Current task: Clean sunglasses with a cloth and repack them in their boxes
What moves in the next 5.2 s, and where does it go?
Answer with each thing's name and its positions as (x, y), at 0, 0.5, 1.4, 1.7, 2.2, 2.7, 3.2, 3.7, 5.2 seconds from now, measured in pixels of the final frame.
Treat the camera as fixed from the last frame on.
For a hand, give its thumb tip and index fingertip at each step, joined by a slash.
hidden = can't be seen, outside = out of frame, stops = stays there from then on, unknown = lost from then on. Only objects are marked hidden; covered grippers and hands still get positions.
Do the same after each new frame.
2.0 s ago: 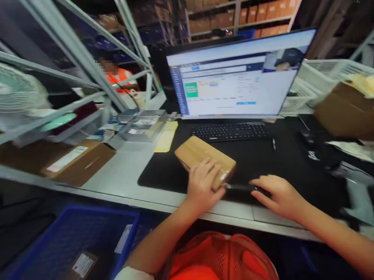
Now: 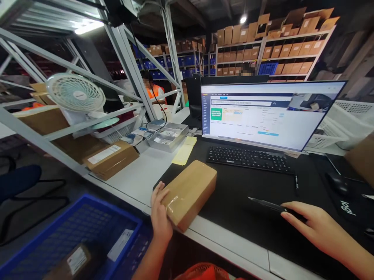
small brown cardboard box: (189, 194) (193, 192) (236, 192) (235, 193) (232, 193) (233, 197) (235, 197) (230, 189) (240, 190)
black utility knife: (270, 205) (224, 211) (232, 208) (236, 204) (236, 198) (329, 197) (309, 215) stops
left hand: (164, 208)/(168, 192) (192, 220)/(167, 193) (226, 220)/(205, 180) (225, 221)/(206, 179) (224, 219)/(206, 178) (221, 216)/(215, 173) (240, 191)/(246, 174) (237, 168)/(237, 167) (229, 211)/(218, 209)
right hand: (284, 215)/(280, 210) (236, 216)/(230, 207) (244, 216)/(241, 209) (246, 210)/(243, 203) (248, 201)/(247, 196) (325, 197)/(334, 202) (268, 173)/(266, 164) (250, 198)/(247, 181) (248, 184)/(260, 181)

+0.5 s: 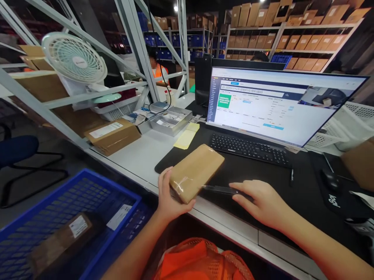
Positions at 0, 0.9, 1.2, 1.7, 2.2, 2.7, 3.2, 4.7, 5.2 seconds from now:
small brown cardboard box: (196, 173) (237, 175) (236, 176) (233, 176) (235, 179) (234, 181) (231, 173) (241, 174) (244, 173)
black utility knife: (225, 191) (233, 188) (237, 185) (237, 181) (322, 188) (300, 202) stops
left hand: (194, 197)/(172, 170) (224, 200)/(209, 162) (224, 200)/(210, 162) (222, 199)/(210, 161) (221, 195)/(219, 157) (241, 176)/(248, 162) (241, 154)/(240, 154) (232, 190)/(219, 188) (218, 179)/(221, 180)
right hand: (237, 195)/(231, 187) (244, 196)/(241, 190) (247, 190)/(244, 185) (249, 184)/(247, 180) (319, 188)/(325, 193) (269, 162)/(267, 154) (250, 182)/(248, 168) (249, 170)/(260, 168) (279, 162)/(274, 169)

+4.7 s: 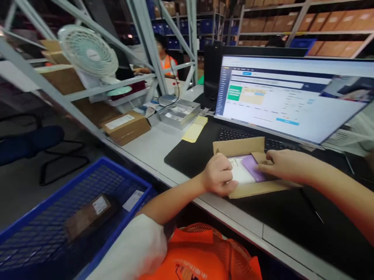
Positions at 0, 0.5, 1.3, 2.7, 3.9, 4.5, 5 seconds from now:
small brown cardboard box: (248, 170) (251, 168) (234, 171) stops
purple pouch with white cloth: (245, 169) (245, 168) (292, 129) (294, 140) (234, 97) (215, 92) (226, 101)
gray barcode scanner: outside outside outside outside hidden (307, 187) outside
left hand: (238, 184)/(225, 182) (225, 173)/(227, 174) (326, 61)/(320, 73) (267, 143)/(260, 139) (235, 111)/(228, 102) (232, 114)/(228, 103) (226, 107)/(225, 103)
right hand: (256, 166)/(269, 165) (290, 159)/(284, 166) (307, 144)/(318, 120) (365, 132)/(336, 153) unknown

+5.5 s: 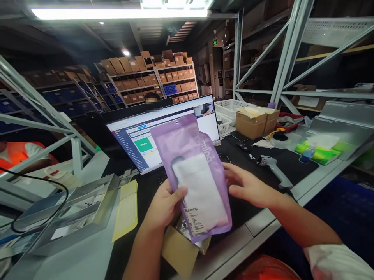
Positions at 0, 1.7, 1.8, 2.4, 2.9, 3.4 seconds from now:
small brown cardboard box: (186, 243) hidden (201, 203) (206, 212) (201, 221) (202, 213)
clear plastic air padding: (194, 210) (194, 210) (194, 210) (207, 194) (210, 176) (205, 205)
right hand: (226, 189)/(212, 169) (300, 171)/(296, 172) (264, 178)/(260, 179) (238, 194)/(232, 190) (216, 182)/(211, 150) (218, 190)/(224, 195)

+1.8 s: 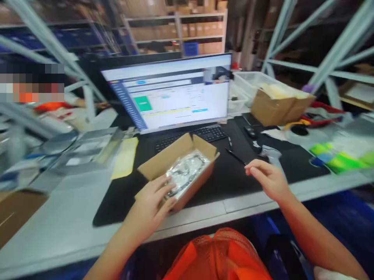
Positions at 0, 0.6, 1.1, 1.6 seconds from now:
small brown cardboard box: (181, 173) (181, 182) (170, 189) (177, 182)
clear plastic air padding: (186, 170) (194, 165) (198, 147) (188, 172)
left hand: (171, 199)/(175, 188) (184, 171)/(185, 172) (177, 143)/(183, 143) (183, 171)/(192, 169)
right hand: (254, 168)/(249, 168) (220, 176)/(215, 171) (194, 158)/(199, 121) (200, 167)/(206, 173)

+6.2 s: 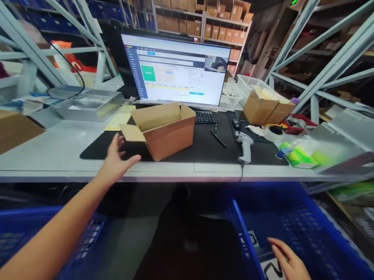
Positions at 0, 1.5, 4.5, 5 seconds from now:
small brown cardboard box: (165, 131) (171, 128) (33, 126) (48, 122)
left hand: (134, 157)/(116, 139) (156, 124)/(164, 126) (58, 134)/outside (141, 139)/(142, 126)
right hand: (277, 253)/(272, 247) (169, 122)/(168, 99) (199, 135)/(202, 130) (194, 149)/(197, 141)

